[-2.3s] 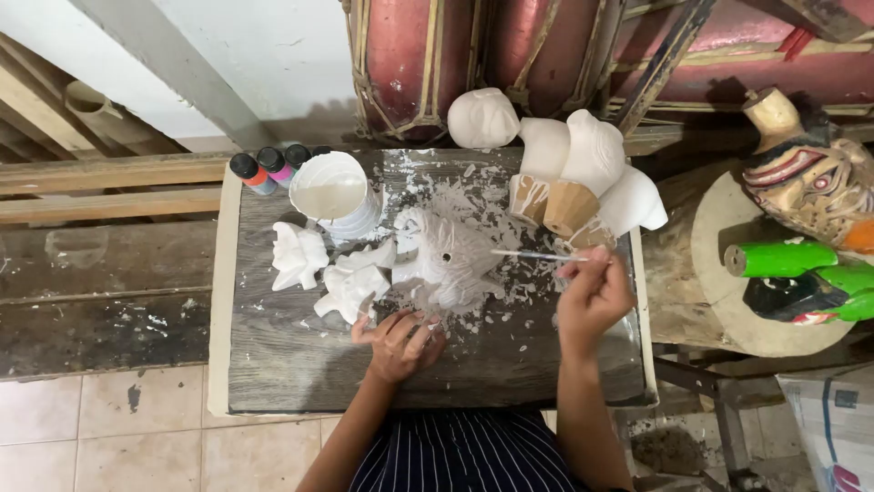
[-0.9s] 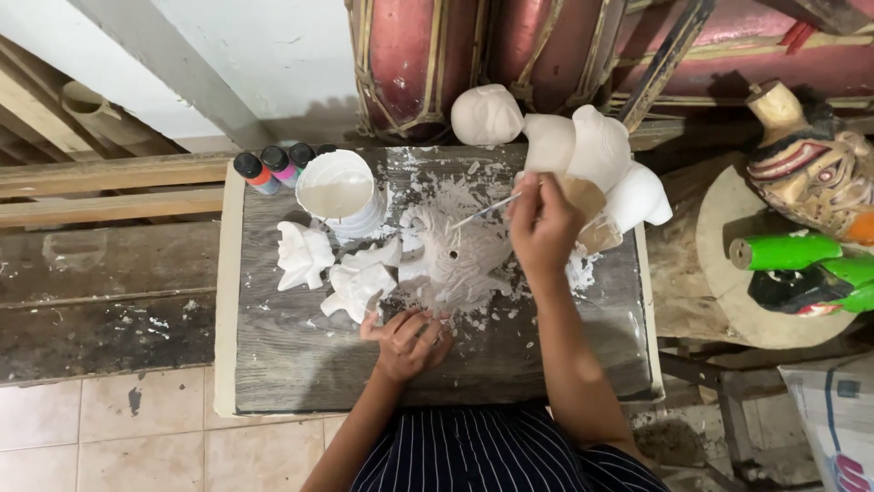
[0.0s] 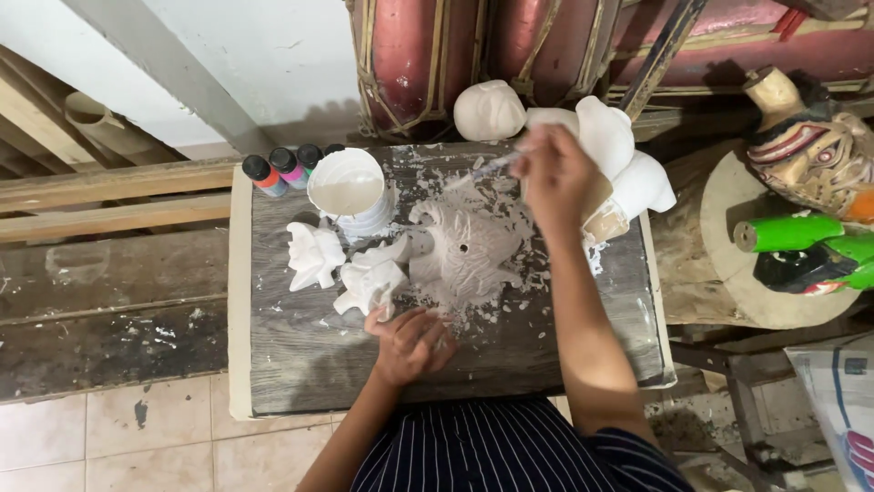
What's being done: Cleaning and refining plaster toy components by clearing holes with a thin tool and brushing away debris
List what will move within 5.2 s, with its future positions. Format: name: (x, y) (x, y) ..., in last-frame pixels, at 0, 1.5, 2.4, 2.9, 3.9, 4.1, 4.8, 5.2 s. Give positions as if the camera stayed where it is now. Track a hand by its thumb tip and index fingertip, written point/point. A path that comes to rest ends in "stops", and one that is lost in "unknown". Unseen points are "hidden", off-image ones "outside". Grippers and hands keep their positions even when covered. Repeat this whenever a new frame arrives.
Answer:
thin paintbrush: (492, 167) (379, 188) hidden hidden hidden hidden hidden hidden
white carved puppet head with ornate headdress: (464, 250) (464, 250) (464, 250) (464, 245) (472, 192) (469, 176) (452, 175) (451, 174)
left hand: (448, 333)/(442, 322) (373, 348)/(365, 333) (416, 295)/(407, 228) (403, 278)/(408, 224) (455, 247)/(405, 207) (465, 238)/(414, 199) (470, 235)/(416, 199) (476, 230)/(419, 190)
right hand: (541, 134)/(523, 147) (393, 189)/(381, 176) (542, 248)/(525, 229) (548, 240)/(520, 228) (527, 108)/(508, 135) (493, 83)/(485, 119) (434, 96)/(449, 130) (430, 100)/(446, 134)

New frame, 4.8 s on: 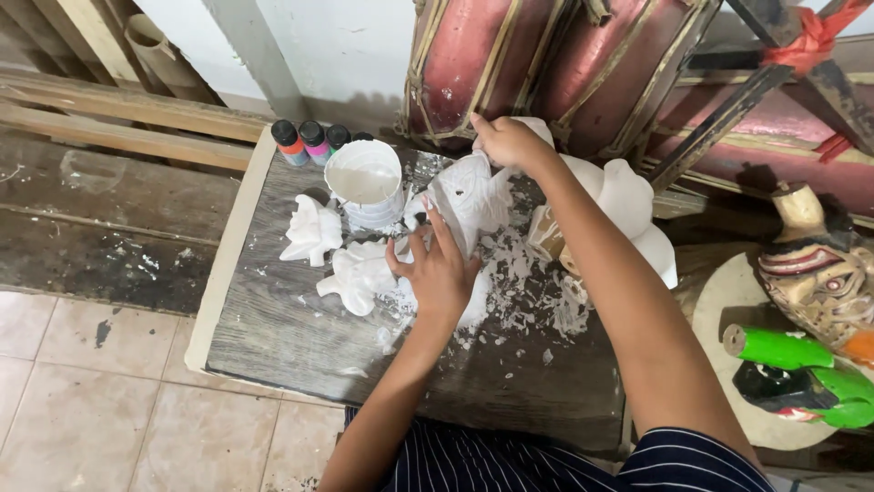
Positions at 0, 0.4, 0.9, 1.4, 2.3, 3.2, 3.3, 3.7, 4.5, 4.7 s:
white carved puppet head with ornate headdress: (468, 195) (471, 194) (471, 191) (475, 190) (438, 199) (435, 187) (435, 185) (431, 190) (452, 188) (452, 188)
smooth round white puppet head: (534, 131) (534, 131) (534, 131) (534, 131) (515, 135) (515, 132) (514, 131) (515, 134) (528, 180) (505, 210)
left hand: (466, 258)/(423, 207) (473, 254)/(428, 199) (469, 255)/(427, 197) (482, 262)/(432, 205) (524, 217)/(509, 145) (527, 195)/(499, 125) (529, 194)/(497, 121) (525, 194)/(492, 126) (532, 245)/(494, 149) (512, 274)/(463, 184)
right hand: (471, 115)/(476, 151) (466, 118)/(472, 154) (474, 106)/(478, 145) (550, 103)/(549, 120) (516, 139)/(507, 108) (486, 127)/(523, 121) (490, 130)/(516, 125) (522, 127)/(509, 120) (581, 216)/(541, 145) (564, 217)/(519, 207)

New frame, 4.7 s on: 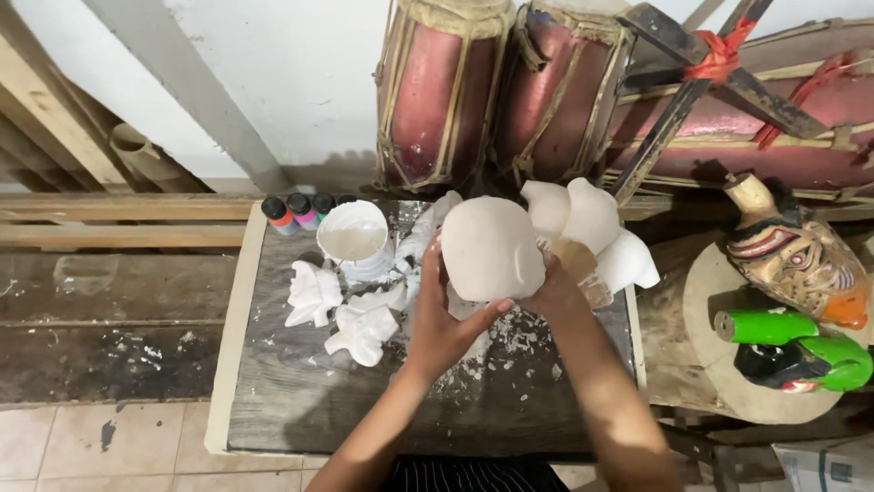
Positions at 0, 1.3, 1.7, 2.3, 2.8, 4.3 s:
smooth round white puppet head: (490, 249) (452, 328) (458, 338) (448, 338) (441, 333) (429, 334)
left hand: (508, 307)/(448, 234) (454, 338)/(424, 289) (415, 344)/(423, 321) (409, 350)/(415, 320) (407, 350)/(406, 323) (374, 375)/(371, 334)
right hand: (545, 244)/(502, 242) (486, 336)/(477, 301) (487, 360)/(484, 319) (473, 365)/(483, 323) (464, 367)/(475, 322) (468, 365)/(471, 353)

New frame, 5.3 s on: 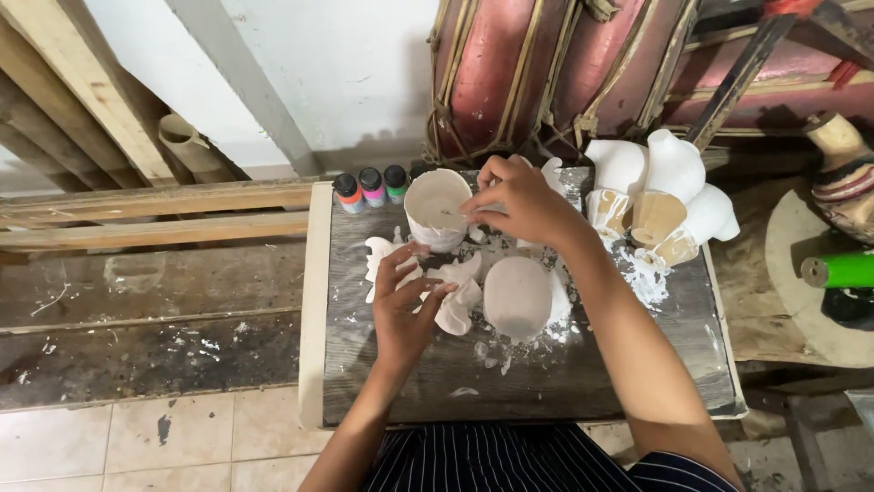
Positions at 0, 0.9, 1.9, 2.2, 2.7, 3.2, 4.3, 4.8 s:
thin paintbrush: (455, 215) hidden hidden hidden (431, 183) (440, 182) (581, 266) (581, 271)
left hand: (455, 281)/(443, 287) (425, 287)/(444, 251) (463, 240)/(442, 224) (451, 221)/(442, 219) (406, 214)/(396, 211) (413, 215)/(402, 208) (494, 340)/(469, 316) (495, 344)/(478, 323)
right hand: (469, 215)/(467, 210) (449, 214)/(468, 213) (454, 210)/(462, 213) (450, 210)/(457, 203) (446, 166)/(446, 165) (441, 170)/(443, 175) (636, 256)/(622, 256) (633, 263)/(617, 264)

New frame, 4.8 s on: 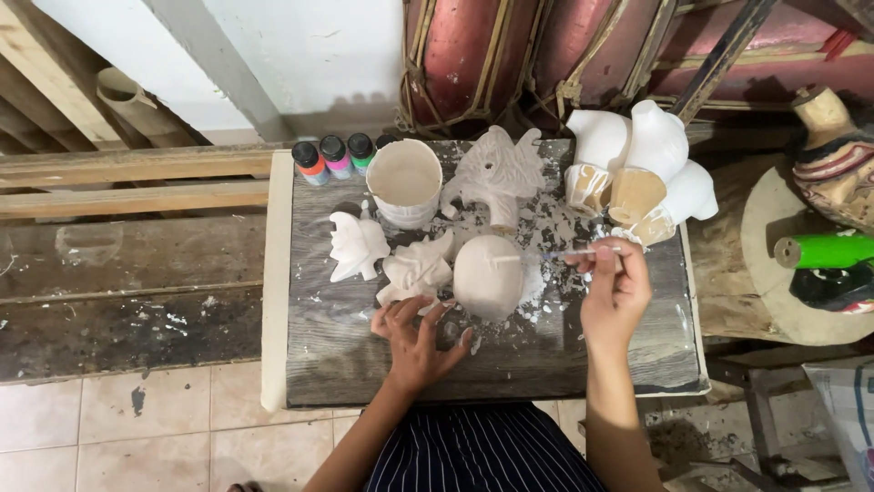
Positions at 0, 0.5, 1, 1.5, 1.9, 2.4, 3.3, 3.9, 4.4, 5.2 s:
thin paintbrush: (554, 254) (545, 255) (550, 264) (560, 261) (558, 253) (552, 259) (540, 309) (546, 308) (531, 311) (546, 314)
left hand: (466, 327)/(448, 305) (470, 330)/(455, 306) (471, 330)/(456, 309) (470, 333)/(458, 308) (473, 335)/(459, 310) (473, 335)/(458, 311) (471, 334)/(451, 310) (472, 336)/(452, 311) (471, 334)/(453, 310) (453, 330)/(429, 306)
right hand: (609, 246)/(592, 247) (596, 248)/(579, 248) (615, 260)/(601, 260) (621, 256)/(607, 257) (613, 246)/(595, 245) (612, 254)/(594, 252) (601, 311)/(583, 313) (610, 312)/(592, 313) (575, 316)/(560, 316) (600, 323)/(579, 324)

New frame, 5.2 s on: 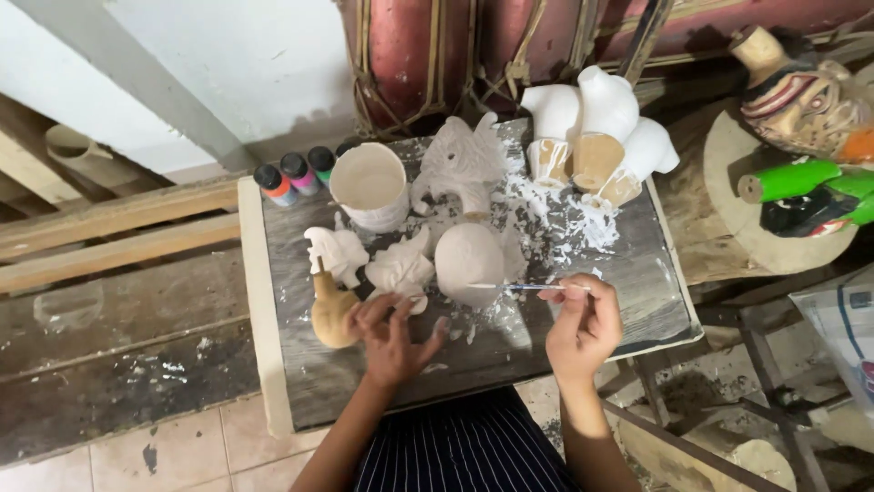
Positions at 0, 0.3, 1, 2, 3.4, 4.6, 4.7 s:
thin paintbrush: (527, 287) (535, 282) (550, 273) (560, 263) (519, 238) (595, 237) (596, 239)
smooth round white puppet head: (470, 264) (470, 264) (470, 264) (476, 261) (480, 260) (546, 258) (550, 257)
unpainted wooden puppet head: (335, 314) (322, 318) (290, 300) (293, 312) stops
left hand: (444, 321)/(416, 303) (419, 316)/(389, 301) (312, 290)/(281, 281) (459, 278)/(441, 241) (424, 267)/(417, 225) (506, 250)/(504, 210) (516, 259)/(508, 211)
right hand: (579, 286)/(561, 290) (585, 280)/(568, 284) (601, 278)/(589, 273) (606, 265)/(594, 261) (567, 227)/(557, 226) (657, 236)/(646, 231) (658, 238)/(649, 233)

